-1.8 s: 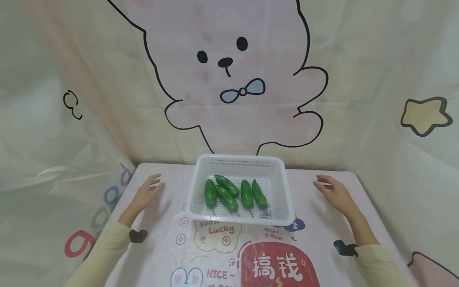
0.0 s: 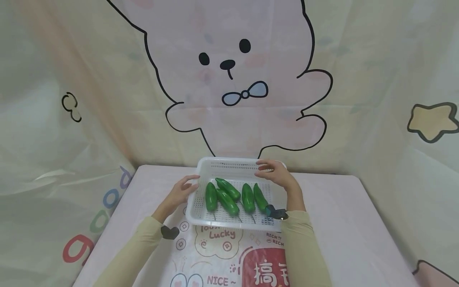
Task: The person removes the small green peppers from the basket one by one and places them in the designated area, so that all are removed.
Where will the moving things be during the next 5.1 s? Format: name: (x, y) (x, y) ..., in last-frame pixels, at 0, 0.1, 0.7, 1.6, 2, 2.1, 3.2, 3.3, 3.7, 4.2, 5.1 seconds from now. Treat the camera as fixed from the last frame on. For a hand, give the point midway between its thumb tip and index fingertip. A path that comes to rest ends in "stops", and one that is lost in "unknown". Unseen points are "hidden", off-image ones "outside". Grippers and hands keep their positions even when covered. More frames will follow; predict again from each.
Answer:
green pepper: (260, 199) (260, 199) (260, 199) (260, 199) (261, 200) (261, 201) (256, 198) (256, 198) (256, 199) (254, 193) (248, 182)
right hand: (260, 169) (259, 171) (257, 178) (255, 187) (256, 190) (256, 190) (256, 185) (254, 187) (254, 190) (253, 184) (251, 172)

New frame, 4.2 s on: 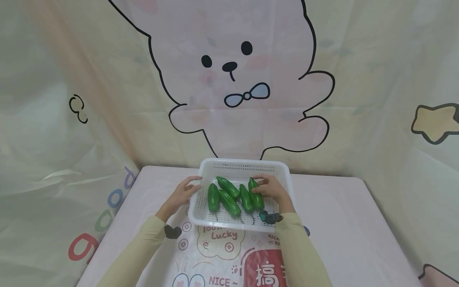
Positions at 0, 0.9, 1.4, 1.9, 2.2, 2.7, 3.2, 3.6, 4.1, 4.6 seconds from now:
green pepper: (256, 195) (250, 183) (253, 181) (263, 183) (272, 183) (290, 183) (309, 181) (312, 185) (309, 190) (304, 192)
right hand: (256, 185) (253, 173) (256, 169) (265, 170) (274, 171) (294, 170) (314, 169) (317, 174) (313, 179) (308, 182)

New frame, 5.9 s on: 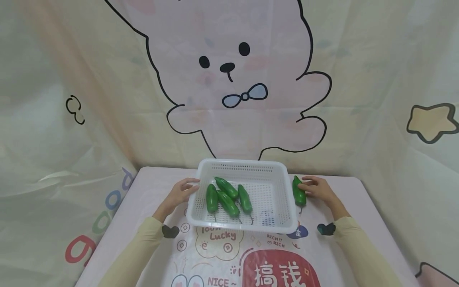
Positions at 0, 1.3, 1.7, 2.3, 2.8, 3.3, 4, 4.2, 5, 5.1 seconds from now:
right hand: (305, 183) (314, 176) (306, 176) (285, 167) (271, 165) (260, 167) (251, 172) (248, 174) (243, 185) (243, 186)

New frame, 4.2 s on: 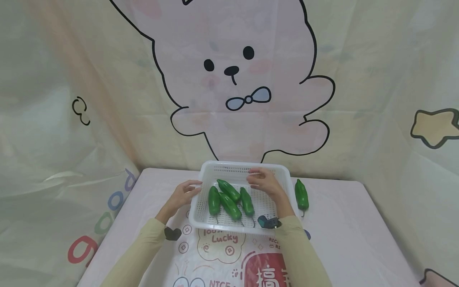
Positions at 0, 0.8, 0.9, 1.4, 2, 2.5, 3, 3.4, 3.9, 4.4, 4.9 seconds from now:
green pepper: (247, 203) (247, 203) (247, 203) (247, 203) (247, 202) (246, 200) (246, 193) (247, 188) (252, 183) (260, 181) (273, 182)
right hand: (251, 176) (246, 187) (246, 188) (244, 191) (244, 192) (244, 189) (247, 182) (247, 177) (255, 171) (264, 169) (278, 170)

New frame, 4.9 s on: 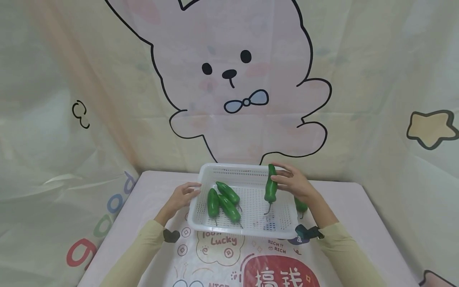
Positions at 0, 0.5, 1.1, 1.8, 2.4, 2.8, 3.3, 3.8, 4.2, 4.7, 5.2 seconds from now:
green pepper: (271, 184) (286, 186) (305, 189) (318, 194) (318, 197) (316, 198) (314, 199) stops
right hand: (276, 172) (292, 173) (312, 176) (326, 183) (323, 186) (320, 187) (316, 188) (315, 188) (314, 189) (314, 189) (321, 188)

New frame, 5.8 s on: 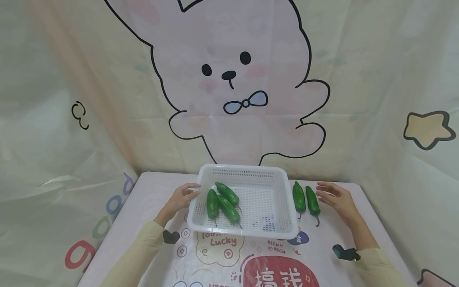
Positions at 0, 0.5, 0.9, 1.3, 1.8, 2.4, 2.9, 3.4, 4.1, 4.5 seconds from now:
right hand: (322, 190) (313, 184) (306, 180) (293, 175) (279, 170) (269, 171) (262, 172) (249, 173) (239, 176) (234, 182)

